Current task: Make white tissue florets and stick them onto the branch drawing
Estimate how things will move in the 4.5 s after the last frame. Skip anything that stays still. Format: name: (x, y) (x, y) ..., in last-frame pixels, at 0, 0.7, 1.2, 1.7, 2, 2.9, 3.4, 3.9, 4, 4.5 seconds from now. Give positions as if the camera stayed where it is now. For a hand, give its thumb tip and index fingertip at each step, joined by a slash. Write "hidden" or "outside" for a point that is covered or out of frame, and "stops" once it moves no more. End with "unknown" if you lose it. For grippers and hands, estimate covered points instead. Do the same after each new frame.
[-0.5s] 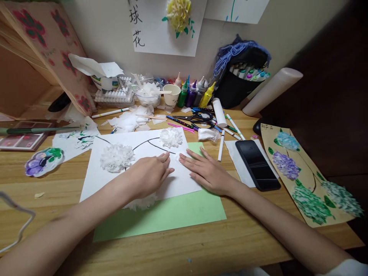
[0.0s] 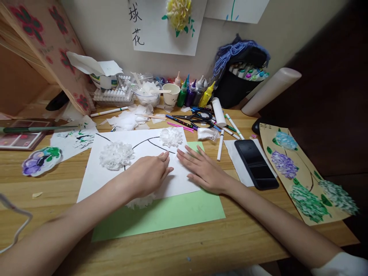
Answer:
right hand: (187, 177)/(175, 159) (184, 182)/(172, 161) (185, 175)/(177, 154) (189, 174)/(179, 156) (193, 175)/(180, 162) (199, 173)/(186, 158) (201, 175)/(187, 163) (201, 171)/(190, 155) (198, 173)/(189, 155) (195, 170)/(185, 154)

